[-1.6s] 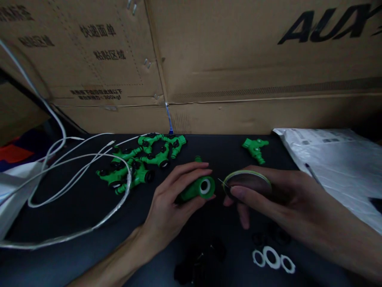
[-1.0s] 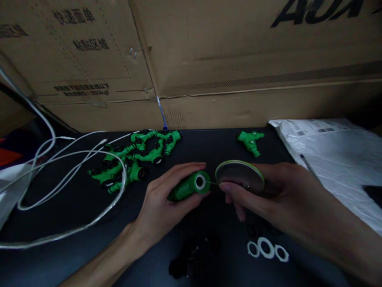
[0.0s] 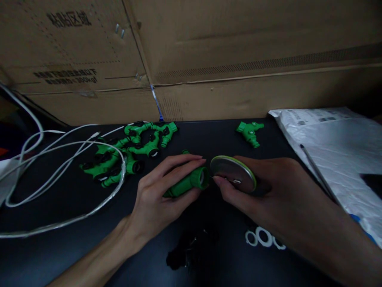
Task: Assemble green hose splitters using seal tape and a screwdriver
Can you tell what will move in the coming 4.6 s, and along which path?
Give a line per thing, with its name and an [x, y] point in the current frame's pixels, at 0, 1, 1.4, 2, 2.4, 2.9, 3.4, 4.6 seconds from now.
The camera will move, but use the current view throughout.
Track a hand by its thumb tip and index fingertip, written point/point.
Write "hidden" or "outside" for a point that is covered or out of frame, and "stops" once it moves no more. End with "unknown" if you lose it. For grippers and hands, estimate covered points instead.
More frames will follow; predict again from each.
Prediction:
green Y-shaped hose splitter: [190, 181] [189, 186] [189, 191] [188, 193] [189, 196] [189, 203] stops
round green-rimmed pin badge: [233, 175] [228, 172] [232, 172] [233, 177] [233, 188] [230, 186] [230, 183] [228, 197]
left hand: [196, 181]/[204, 164] [206, 190]/[211, 174] [206, 197]/[212, 180] [207, 199]/[213, 181] [205, 200]/[215, 182] [210, 212]/[214, 189] [213, 212]/[215, 191] [209, 208]/[215, 190]
right hand: [220, 178]/[226, 193] [215, 181]/[217, 195] [217, 192]/[222, 200] [219, 190]/[225, 207] [226, 194]/[238, 213] [218, 205]/[215, 212] [215, 212]/[221, 218] [216, 204]/[233, 221]

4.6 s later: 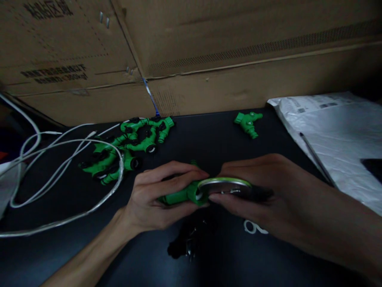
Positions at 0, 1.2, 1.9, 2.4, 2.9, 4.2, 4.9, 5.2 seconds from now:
green Y-shaped hose splitter: [184, 194] [179, 192] [185, 194] [181, 190] [184, 171] [185, 168] [183, 168] [183, 166]
round green-rimmed pin badge: [224, 187] [224, 181] [227, 187] [228, 180] [230, 161] [221, 173] [216, 177] [217, 168]
left hand: [206, 200]/[210, 182] [200, 195]/[201, 179] [203, 197]/[205, 179] [204, 193]/[202, 176] [193, 178]/[200, 158] [194, 179]/[201, 165] [194, 179]/[200, 162] [194, 178]/[198, 165]
right hand: [212, 195]/[230, 211] [200, 195]/[206, 212] [206, 197]/[210, 215] [208, 191]/[207, 208] [210, 173]/[219, 194] [207, 183]/[212, 198] [207, 182]/[206, 194] [205, 179]/[196, 189]

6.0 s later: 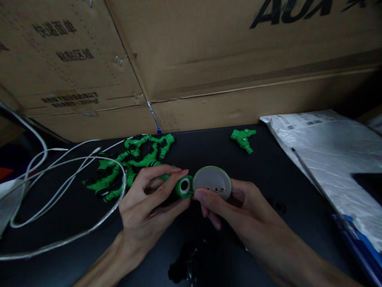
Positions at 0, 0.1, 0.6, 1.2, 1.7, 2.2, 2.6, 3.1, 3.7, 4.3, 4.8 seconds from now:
green Y-shaped hose splitter: [178, 184] [178, 184] [179, 184] [180, 183] [182, 180] [209, 193] [211, 170] [207, 181] [203, 190] [180, 180] [188, 186]
round green-rimmed pin badge: [212, 184] [212, 185] [217, 180] [215, 188] [232, 160] [219, 168] [214, 176] [214, 176] [217, 168] [224, 167] [219, 178]
left hand: [184, 187]/[184, 174] [185, 187]/[184, 175] [182, 186]/[184, 174] [183, 186]/[188, 178] [192, 191]/[180, 167] [197, 196]/[196, 189] [198, 187]/[200, 190] [203, 191]/[203, 195] [206, 198]/[194, 167] [194, 186]/[184, 168] [194, 190]/[197, 171]
right hand: [197, 188]/[205, 214] [194, 190]/[205, 215] [199, 189]/[206, 203] [204, 193]/[205, 206] [212, 166]/[205, 161] [206, 173]/[199, 168] [195, 178]/[192, 184] [193, 179]/[193, 188] [203, 172]/[197, 173] [203, 176]/[213, 194] [202, 181]/[211, 198]

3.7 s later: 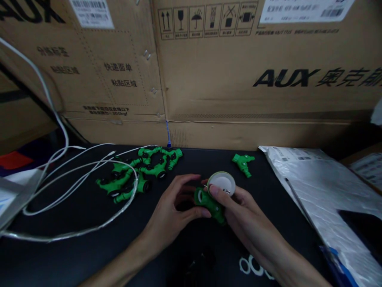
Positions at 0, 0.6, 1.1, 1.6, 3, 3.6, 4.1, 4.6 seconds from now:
green Y-shaped hose splitter: [208, 203] [189, 190] [194, 197] [192, 198] [194, 203] [194, 205] stops
round green-rimmed pin badge: [221, 185] [228, 185] [222, 193] [224, 193] [225, 194] [227, 193] [225, 203] hidden
left hand: [209, 210]/[201, 181] [200, 198]/[194, 181] [199, 202]/[203, 185] [198, 204]/[201, 188] [198, 210]/[204, 194] stops
right hand: [211, 186]/[204, 187] [211, 189]/[217, 206] [208, 194]/[214, 210] [211, 197]/[215, 209] [214, 200]/[212, 212] [215, 201]/[225, 220] [217, 207]/[231, 226] unknown

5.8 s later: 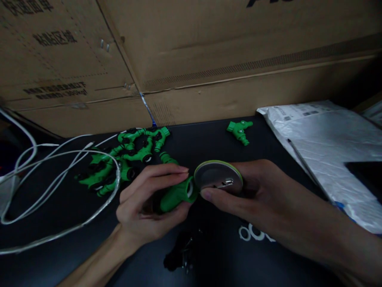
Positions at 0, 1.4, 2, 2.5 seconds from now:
green Y-shaped hose splitter: [176, 192] [169, 182] [172, 182] [172, 171]
round green-rimmed pin badge: [218, 178] [212, 173] [210, 172] [227, 147]
left hand: [185, 192]/[189, 178] [178, 182]/[173, 178] [177, 179]/[173, 175] [179, 175]/[170, 160]
right hand: [199, 193]/[209, 207] [185, 188]/[206, 205] [187, 189]/[208, 198] [208, 151]/[218, 165]

